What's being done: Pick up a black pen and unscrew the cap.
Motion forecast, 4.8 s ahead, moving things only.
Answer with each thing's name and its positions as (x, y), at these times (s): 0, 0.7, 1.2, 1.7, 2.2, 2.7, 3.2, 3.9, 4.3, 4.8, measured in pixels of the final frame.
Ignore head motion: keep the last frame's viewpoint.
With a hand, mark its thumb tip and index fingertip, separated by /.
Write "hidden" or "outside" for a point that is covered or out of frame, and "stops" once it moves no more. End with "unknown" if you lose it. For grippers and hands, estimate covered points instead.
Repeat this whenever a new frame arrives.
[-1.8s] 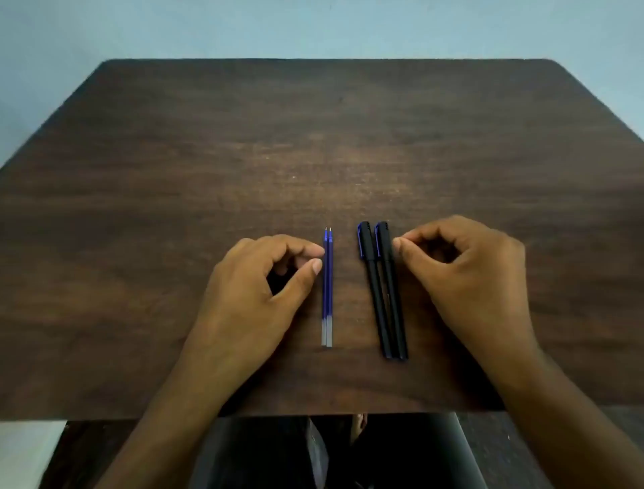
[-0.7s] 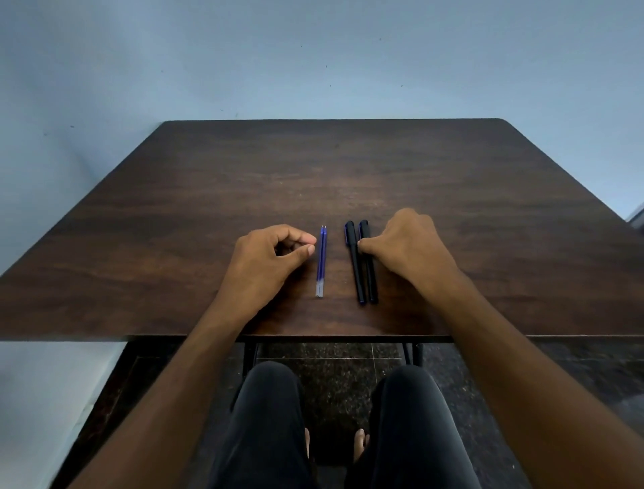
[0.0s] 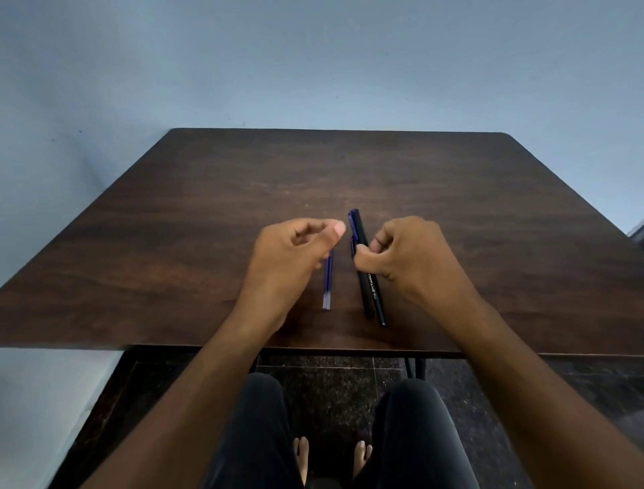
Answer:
black pen barrel: (373, 285) hidden hidden hidden (380, 277) (380, 275) (374, 270) (361, 265) (362, 261) (361, 258)
black pen cap with blue clip: (356, 224) (324, 203) (326, 200) (317, 208) (296, 229) (299, 241) hidden hidden hidden hidden
black pen grip section with blue tip: hidden hidden hidden hidden (337, 235) (336, 234) (337, 225) (324, 215) (329, 215) (329, 213)
left hand: (340, 226)/(342, 229) (342, 207)/(339, 215) (343, 204)/(340, 211) (333, 209)/(331, 219) (308, 219)/(301, 222) (314, 240)/(296, 239) (324, 224)/(330, 211) (337, 212)/(332, 220) (325, 217)/(338, 206) (330, 197)/(339, 207)
right hand: (357, 251)/(378, 267) (347, 214)/(338, 235) (348, 209)/(340, 231) (336, 220)/(329, 248) (356, 248)/(344, 263) (353, 247)/(345, 260) (353, 237)/(340, 251) (344, 235)/(333, 245) (347, 230)/(333, 239) (344, 227)/(332, 236)

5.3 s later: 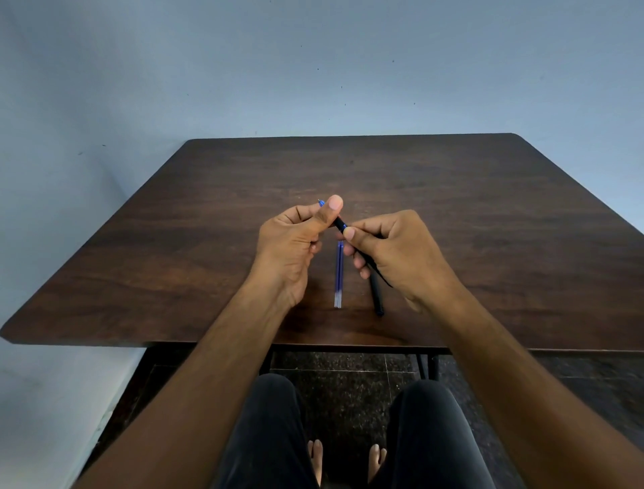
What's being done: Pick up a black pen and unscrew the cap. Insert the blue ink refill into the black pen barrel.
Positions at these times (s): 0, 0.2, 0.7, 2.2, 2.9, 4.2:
black pen barrel: (368, 260) (370, 258) (368, 258) (371, 259) (370, 265) (351, 232)
black pen grip section with blue tip: (334, 218) (336, 213) (333, 213) (332, 212) (301, 189) (319, 237)
blue ink refill: hidden hidden hidden hidden (336, 224) (385, 202)
left hand: (339, 203)/(330, 214) (347, 204)/(347, 205) (348, 203)/(336, 216) (333, 200)/(328, 205) (291, 177)/(296, 173) (355, 237)/(348, 229)
right hand: (349, 230)/(339, 239) (352, 228)/(342, 238) (350, 229)/(340, 237) (348, 234)/(342, 235) (344, 237)/(344, 236) (367, 216)/(366, 222)

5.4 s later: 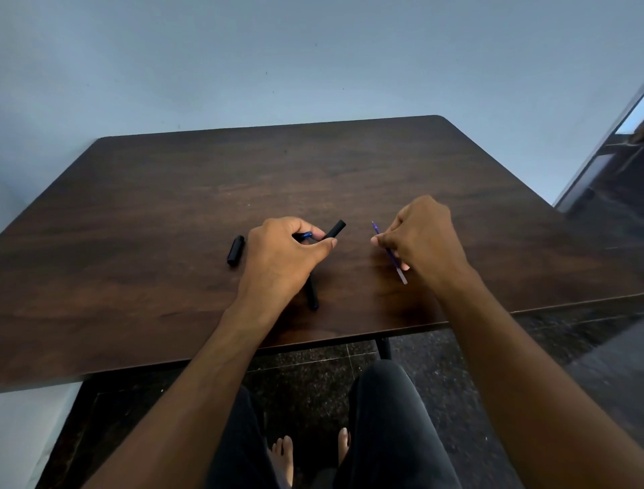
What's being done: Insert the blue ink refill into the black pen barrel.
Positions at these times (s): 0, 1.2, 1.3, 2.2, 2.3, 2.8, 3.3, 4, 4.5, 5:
black pen barrel: (327, 238) (320, 237) (313, 236) (237, 245) (237, 246) (236, 243) (234, 243) stops
black pen grip section with blue tip: (302, 237) (292, 237) (285, 237) (209, 252) (209, 252) (206, 252) (203, 256) (197, 257) (202, 256) (203, 255)
blue ink refill: (389, 253) (390, 260) (376, 260) stops
blue ink refill: (273, 271) (273, 271) (273, 271) (273, 271) (273, 271) (273, 271) (252, 274) (256, 279) (263, 279) (265, 266)
blue ink refill: (269, 271) (269, 271) (269, 271) (269, 271) (269, 271) (269, 271) (243, 277) (236, 276) stops
left hand: (337, 234)/(327, 234) (326, 236)/(318, 236) (320, 235)/(312, 235) (245, 238)/(239, 244) (245, 239)/(238, 244) (244, 241)/(236, 242) (241, 244)/(235, 248) (231, 243)/(226, 249) stops
right hand: (365, 239)/(388, 243) (364, 236)/(387, 241) (355, 231)/(374, 238) (268, 250)/(282, 237) (270, 251)/(286, 240) (273, 247)/(283, 236) (249, 253)/(265, 250) (247, 258)/(263, 251) (241, 251)/(264, 248) (240, 251)/(269, 248)

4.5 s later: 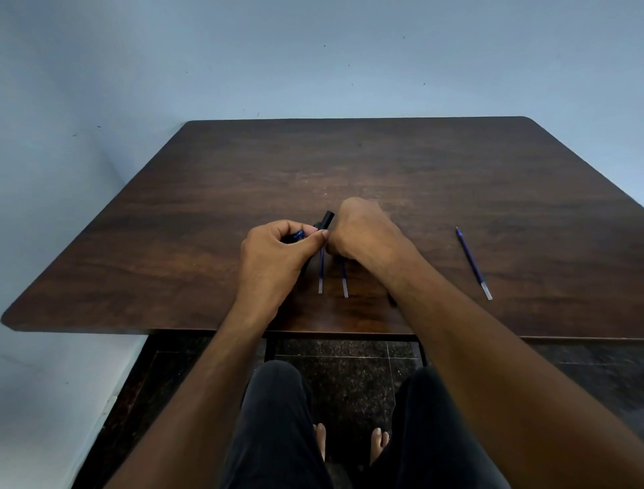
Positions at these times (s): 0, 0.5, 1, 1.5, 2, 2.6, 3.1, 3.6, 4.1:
black pen barrel: (321, 227) (320, 225) (321, 228) (320, 229) (317, 226) (317, 225) (309, 226) (305, 224) hidden
black pen grip section with blue tip: (293, 237) (293, 236) (293, 235) (291, 234) (288, 232) (288, 230) (283, 228) stops
blue ink refill: (343, 266) (345, 255) (368, 185) (369, 175) (349, 193) (337, 203) (329, 205) (324, 204) hidden
left hand: (326, 229)/(320, 233) (323, 229)/(319, 233) (327, 234)/(316, 227) (327, 234)/(315, 228) (323, 231)/(314, 222) (322, 229)/(315, 218) (315, 230)/(308, 218) (315, 227)/(305, 216) (322, 234)/(300, 199)
right hand: (321, 237)/(346, 237) (320, 237)/(349, 237) (372, 179)/(372, 182) (375, 171)/(375, 173) (354, 190)/(357, 194) (344, 189)/(345, 198) (333, 191)/(339, 202) (319, 191)/(331, 182) (288, 219)/(289, 200)

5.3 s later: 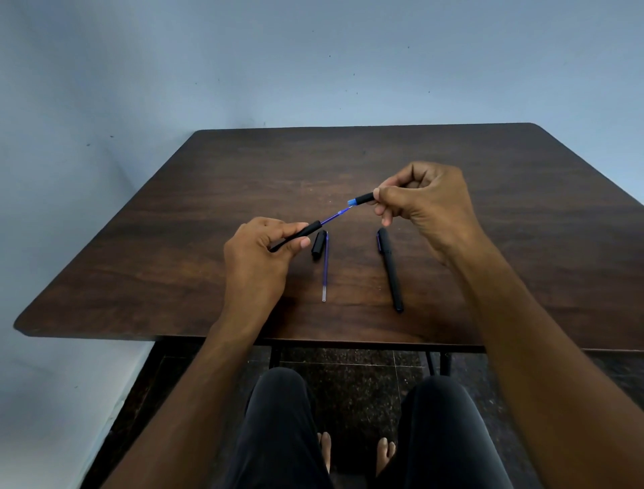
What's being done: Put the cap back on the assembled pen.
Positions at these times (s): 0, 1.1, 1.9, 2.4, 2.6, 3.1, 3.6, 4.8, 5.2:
black pen grip section with blue tip: (366, 198) (350, 216) (345, 219) (345, 220) (343, 222) (345, 222) (342, 225) (344, 225) (339, 228)
left hand: (306, 239)/(302, 218) (317, 240)/(313, 218) stops
right hand: (377, 194)/(385, 195) (364, 211)/(367, 205) (354, 208)/(357, 216) (354, 224)/(351, 214) (350, 216)/(354, 223) (355, 225)/(352, 216) (348, 220)/(351, 223) (346, 210)/(353, 234) (345, 223)/(349, 228)

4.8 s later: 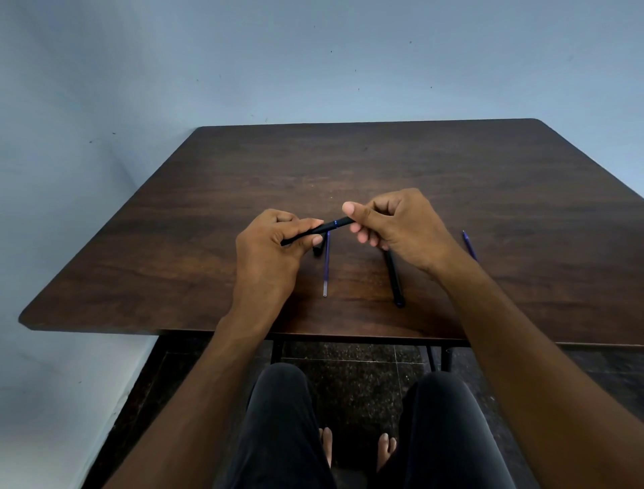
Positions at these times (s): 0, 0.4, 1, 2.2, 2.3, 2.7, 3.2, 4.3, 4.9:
black pen barrel: (307, 233) (305, 233) (303, 236) (270, 232) (269, 232) (275, 232) (273, 232) (291, 230) (285, 233)
black pen cap with blue clip: (319, 247) (319, 247) (319, 247) (321, 232) (326, 221) (356, 210) (356, 208) (338, 205) (324, 202)
black pen grip section with blue tip: (345, 221) (340, 223) (342, 224) (308, 211) (308, 210) (314, 211) (313, 216) hidden hidden
left hand: (317, 236)/(315, 214) (315, 239)/(311, 216) (314, 242)/(312, 218) (286, 234)/(277, 209) (285, 233)/(277, 209) (289, 233)/(281, 209) (288, 235)/(279, 212) (306, 231)/(300, 210) (299, 228)/(292, 214)
right hand: (347, 206)/(354, 230) (346, 219)/(350, 223) (346, 229)/(347, 221) (307, 243)/(315, 208) (308, 234)/(318, 207) (325, 219)/(340, 213) (353, 211)/(348, 198) (339, 205)/(336, 202) (323, 200)/(322, 203)

